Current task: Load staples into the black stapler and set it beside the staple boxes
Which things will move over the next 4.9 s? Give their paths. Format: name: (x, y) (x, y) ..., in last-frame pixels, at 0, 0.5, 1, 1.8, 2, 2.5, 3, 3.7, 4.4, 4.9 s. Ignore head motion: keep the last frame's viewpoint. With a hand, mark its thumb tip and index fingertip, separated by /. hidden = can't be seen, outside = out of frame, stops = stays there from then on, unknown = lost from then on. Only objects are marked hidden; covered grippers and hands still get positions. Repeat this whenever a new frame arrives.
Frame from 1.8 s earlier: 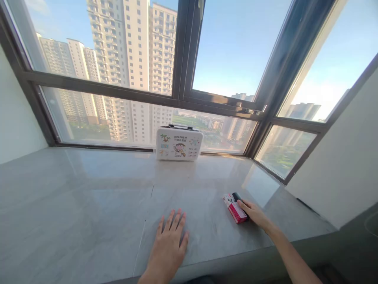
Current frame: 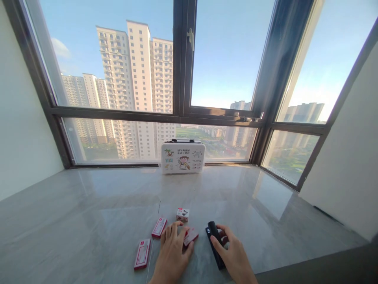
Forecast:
black stapler: (215, 243) (190, 229) (203, 230) (204, 228) (206, 230) (203, 231) (203, 231) (190, 230) stops
red staple box: (190, 237) (190, 255) (190, 255) (187, 258) (188, 256) (191, 253) (196, 250) (200, 250) (158, 253) (168, 247)
left hand: (191, 242)/(191, 230) (189, 267)/(192, 241) (185, 265)/(185, 251) (183, 265)/(185, 252) (182, 266)/(185, 251) (182, 264)/(183, 249) (188, 250)/(188, 258) (190, 248)/(189, 238) (162, 250)/(156, 251) (167, 247)/(168, 223)
right hand: (214, 235)/(215, 228) (186, 228)/(188, 224) (215, 236)/(215, 245) (187, 232)/(187, 235) (181, 230)/(182, 233) (194, 252)/(192, 251) (204, 239)/(210, 258) (187, 233)/(191, 226) (192, 234)/(194, 227) (195, 233)/(193, 225)

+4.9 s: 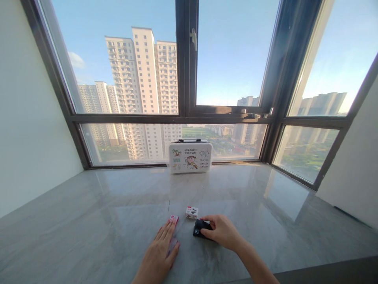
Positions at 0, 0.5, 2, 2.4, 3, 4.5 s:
black stapler: (202, 229) (212, 221) (160, 232) stops
small white printed box: (191, 212) (191, 212) (155, 218) stops
red staple box: (179, 244) (187, 239) (153, 239) (152, 238) (152, 241) hidden
pink and white staple box: (172, 222) (180, 220) (146, 219) stops
left hand: (178, 243)/(178, 220) (190, 235)/(186, 218) (153, 228)/(157, 221) (151, 227)/(156, 219) (148, 228)/(150, 215) (162, 237)/(156, 220)
right hand: (204, 231)/(202, 223) (207, 211)/(212, 225) (160, 228)/(158, 228) (160, 228)/(157, 224) (226, 217)/(225, 213) (232, 228)/(229, 215)

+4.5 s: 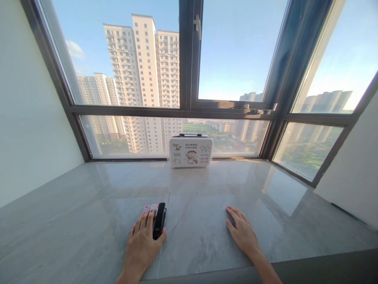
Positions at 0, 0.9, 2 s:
left hand: (162, 228)/(156, 211) (163, 228)/(153, 211) (203, 233)/(196, 214)

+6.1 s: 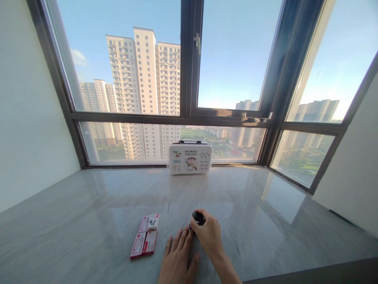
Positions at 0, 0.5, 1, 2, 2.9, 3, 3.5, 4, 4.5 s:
black stapler: (198, 219) (209, 225) (209, 225) (209, 225) (209, 225) (209, 225) (204, 226) (198, 225) (199, 225)
red staple box: (149, 242) (173, 245) (196, 249) (197, 249) (208, 249) (209, 249) (201, 245) stops
left hand: (195, 255)/(193, 232) (173, 248)/(165, 228) (194, 260)/(198, 242) (193, 258)/(194, 235) (199, 248)/(198, 245) (198, 247)/(197, 245) (192, 232)/(190, 226) (192, 232)/(190, 228) (191, 227)/(191, 224)
right hand: (195, 217)/(195, 213) (241, 229)/(234, 226) (203, 245)/(206, 260) (201, 246)/(197, 248) (211, 257)/(210, 247) (209, 258)/(208, 246) (197, 228)/(195, 227) (194, 224)/(193, 224) (197, 223)/(197, 224)

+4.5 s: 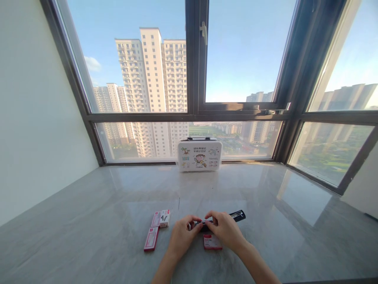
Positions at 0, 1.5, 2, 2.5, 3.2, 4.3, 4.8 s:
black stapler: (210, 222) (215, 221) (213, 222) (212, 224) (212, 226) (228, 236) (216, 237)
red staple box: (213, 242) (213, 242) (213, 242) (213, 242) (213, 242) (208, 246) (214, 258)
left hand: (202, 224)/(201, 221) (203, 224)/(204, 223) (203, 226)/(201, 227) (204, 230)/(202, 226) (205, 231)/(206, 226) (204, 259)/(207, 230) (190, 243)/(193, 227)
right hand: (208, 220)/(208, 222) (206, 221)/(207, 224) (207, 224)/(203, 224) (210, 225)/(208, 227) (223, 216)/(221, 213) (227, 228)/(223, 237) (223, 229)/(219, 225)

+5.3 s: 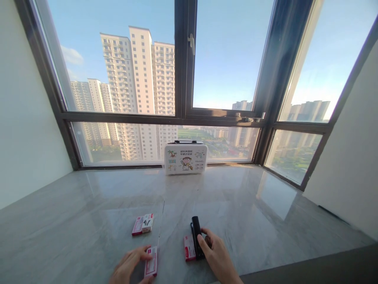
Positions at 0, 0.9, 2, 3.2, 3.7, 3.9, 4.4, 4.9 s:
black stapler: (197, 237) (198, 237) (197, 238) (220, 224) (255, 217) stops
small white printed box: (148, 222) (148, 222) (148, 222) (207, 215) (242, 209) stops
pink and white staple box: (138, 226) (137, 234) (190, 243) (214, 230) (251, 222) stops
pink and white staple box: (147, 246) (190, 249) (190, 249) hidden hidden hidden hidden hidden
right hand: (200, 234)/(198, 231) (199, 235)/(198, 233) (203, 236)/(202, 227) (217, 247)/(217, 233) (257, 238)/(252, 225) (272, 241)/(267, 219) (249, 258)/(254, 264) (225, 229)/(228, 236)

